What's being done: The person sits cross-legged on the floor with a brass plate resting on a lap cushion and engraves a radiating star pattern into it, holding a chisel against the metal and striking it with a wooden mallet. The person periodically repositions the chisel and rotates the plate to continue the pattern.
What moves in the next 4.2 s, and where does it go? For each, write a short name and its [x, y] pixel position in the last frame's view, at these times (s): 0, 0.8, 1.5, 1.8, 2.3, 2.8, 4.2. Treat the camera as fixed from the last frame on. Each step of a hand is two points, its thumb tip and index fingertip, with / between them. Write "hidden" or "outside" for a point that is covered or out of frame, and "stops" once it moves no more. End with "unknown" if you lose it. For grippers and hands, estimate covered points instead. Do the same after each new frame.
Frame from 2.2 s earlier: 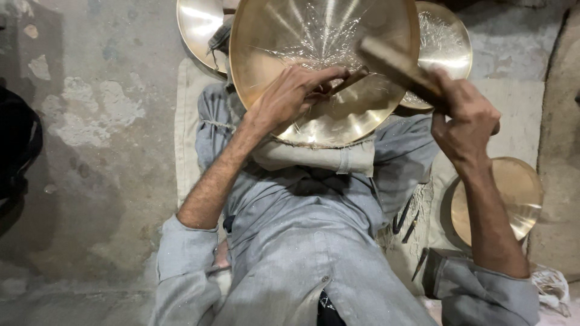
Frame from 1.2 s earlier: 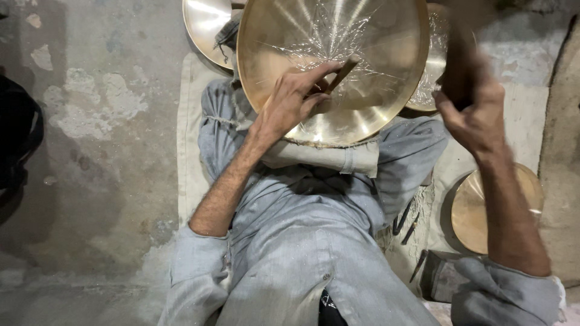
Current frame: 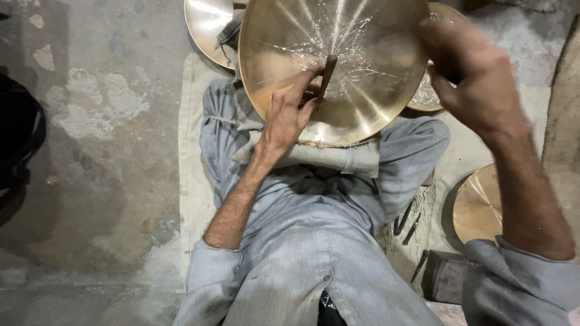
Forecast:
small metal chisel: [326, 78] [322, 82] [317, 84] [317, 83] [321, 84] [325, 86] [335, 95]
long wooden mallet stick: [449, 53] [446, 40] [433, 48] [437, 41] [442, 43] [426, 58] [427, 91]
left hand: [319, 99]/[320, 66] [317, 102]/[315, 71] [316, 105]/[311, 71] [316, 105]/[310, 71] [322, 106]/[315, 73] [325, 110]/[318, 76] [331, 119]/[334, 82]
right hand: [431, 64]/[436, 25] [439, 57]/[439, 16] [426, 58]/[427, 20] [425, 59]/[421, 18] [441, 53]/[432, 19] [445, 64]/[427, 44] [440, 102]/[436, 82]

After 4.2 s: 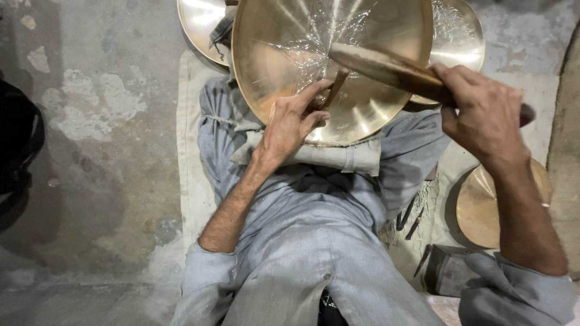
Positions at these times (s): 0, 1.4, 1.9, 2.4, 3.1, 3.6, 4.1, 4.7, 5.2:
small metal chisel: [333, 91] [350, 109] [349, 119] [349, 125] [286, 58] [326, 59] [357, 70] stops
long wooden mallet stick: [428, 83] [417, 123] [428, 159] [416, 172] [433, 93] [507, 76] [460, 69] [501, 52] [484, 49]
left hand: [329, 116]/[331, 78] [331, 130]/[348, 97] [323, 131]/[349, 106] [319, 128]/[350, 113] [298, 82]/[283, 47] [335, 81]/[321, 36] [364, 87]/[363, 47] [361, 90]/[365, 51] [356, 92]/[364, 56]
right hand: [441, 95]/[437, 74] [430, 146]/[438, 117] [418, 161]/[428, 144] [406, 171]/[414, 155] [394, 119]/[411, 107] [426, 97]/[453, 82] [426, 125]/[447, 94] [492, 81]/[518, 31] [495, 78]/[506, 37]

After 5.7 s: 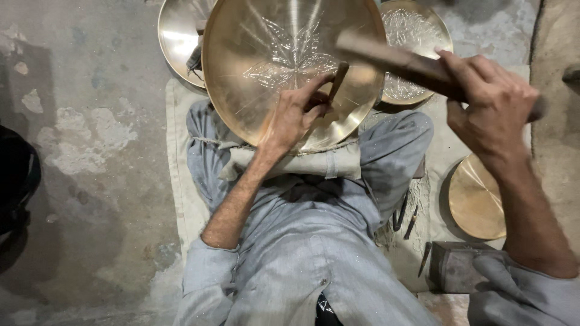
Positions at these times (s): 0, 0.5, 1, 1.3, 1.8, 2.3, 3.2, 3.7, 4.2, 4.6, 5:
small metal chisel: [336, 85] [341, 89] [344, 93] [346, 96] [349, 105] [352, 109] [347, 118] [345, 119] [319, 92] [322, 93] [326, 94]
long wooden mallet stick: [435, 77] [438, 86] [429, 95] [429, 100] [419, 113] [424, 124] [435, 137] [437, 137] [419, 98] [433, 87] [417, 86]
left hand: [333, 105]/[337, 69] [333, 110]/[344, 77] [334, 110]/[348, 80] [335, 116]/[351, 83] [330, 119]/[354, 92] [328, 116]/[354, 99] [324, 125]/[347, 112] [324, 119]/[343, 109] [313, 113]/[320, 83] [315, 115]/[323, 81] [318, 120]/[326, 83]
right hand: [451, 88]/[442, 52] [451, 94]/[443, 66] [444, 103]/[442, 77] [444, 109]/[441, 79] [433, 114]/[433, 95] [426, 129]/[434, 107] [423, 133]/[435, 117] [413, 133]/[417, 123] [421, 118]/[434, 83] [428, 101]/[422, 67] [427, 97]/[427, 69]

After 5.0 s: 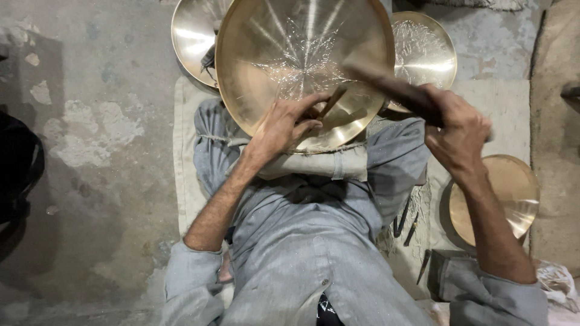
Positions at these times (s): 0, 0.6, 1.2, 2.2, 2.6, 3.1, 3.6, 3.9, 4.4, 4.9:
small metal chisel: [331, 103] [333, 108] [331, 108] [332, 116] [332, 119] [331, 119] [333, 128] [333, 128] [330, 130] [329, 132]
long wooden mallet stick: [417, 100] [435, 105] [414, 105] [435, 122] [408, 141] [418, 121] [411, 146] [389, 146] [402, 164] [396, 168]
left hand: [321, 127]/[331, 93] [321, 129]/[333, 97] [320, 129]/[330, 96] [318, 137]/[333, 106] [316, 138]/[331, 108] [316, 140]/[332, 111] [309, 141]/[334, 115] [309, 142]/[331, 117] [306, 142]/[330, 120] [302, 145]/[324, 121]
right hand: [426, 111]/[427, 85] [418, 121]/[428, 94] [406, 135]/[426, 99] [408, 138]/[415, 125] [406, 146]/[409, 130] [400, 147]/[414, 135] [395, 155]/[396, 137] [397, 155]/[399, 137] [393, 163]/[394, 143] [388, 170]/[392, 150]

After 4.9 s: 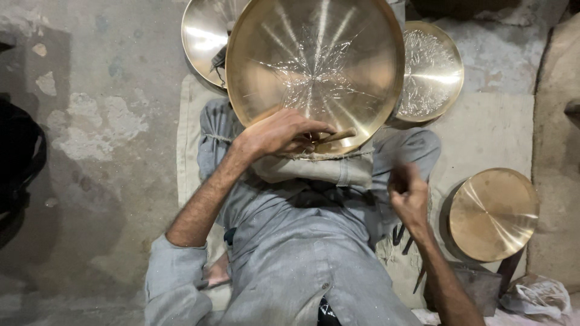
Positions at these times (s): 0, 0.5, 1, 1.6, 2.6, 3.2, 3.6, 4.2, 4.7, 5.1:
small metal chisel: [334, 138] [335, 135] [311, 84] [325, 82] [333, 86] [340, 97] [341, 101] [339, 103] [336, 99] [330, 91]
long wooden mallet stick: [400, 177] [384, 171] [419, 150] [426, 91] [402, 79] [428, 97] [395, 107] [419, 122] [413, 111] [397, 102]
left hand: [307, 149]/[330, 126] [307, 143]/[331, 127] [312, 102]/[310, 70] [320, 99]/[329, 68] [324, 102]/[338, 75] [322, 112]/[346, 89] [320, 108]/[343, 92] [318, 105]/[344, 90] [316, 112]/[341, 86] [317, 113]/[330, 81]
right hand: [391, 178]/[396, 159] [386, 180]/[391, 162] [378, 163]/[384, 161] [399, 121]/[418, 93] [424, 97]/[421, 62] [409, 113]/[425, 88] [410, 131]/[415, 98] [405, 129]/[419, 103] [410, 122]/[420, 94] [412, 113]/[412, 92]

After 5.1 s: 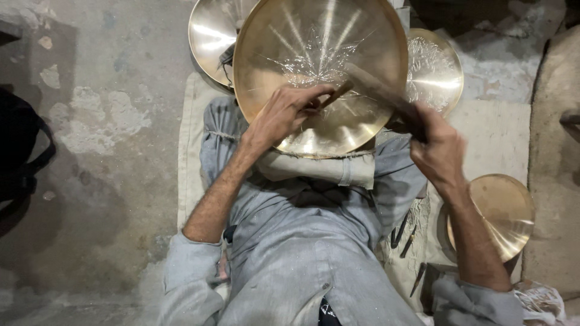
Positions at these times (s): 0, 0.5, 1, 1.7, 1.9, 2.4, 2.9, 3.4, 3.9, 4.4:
small metal chisel: [335, 95] [322, 93] [313, 92] [309, 94] [309, 94] [310, 94] [312, 95] [314, 95] [316, 95] [320, 99]
long wooden mallet stick: [401, 108] [424, 70] [417, 64] [402, 74] [397, 53] [397, 72] [416, 74] [419, 57] [416, 72] [409, 83]
left hand: [321, 116]/[336, 85] [314, 113]/[319, 81] [306, 110]/[309, 83] [307, 112]/[303, 82] [304, 115]/[304, 82] [307, 114]/[304, 84] [313, 117]/[306, 87] [315, 118]/[309, 87] [316, 120]/[310, 88] [319, 124]/[318, 93]
right hand: [416, 120]/[417, 98] [419, 109]/[415, 73] [417, 93]/[417, 61] [423, 87]/[403, 59] [417, 77]/[412, 31] [410, 80]/[389, 48] [417, 85]/[398, 53] [410, 84]/[412, 51] [417, 83]/[412, 50] [427, 91]/[417, 70]

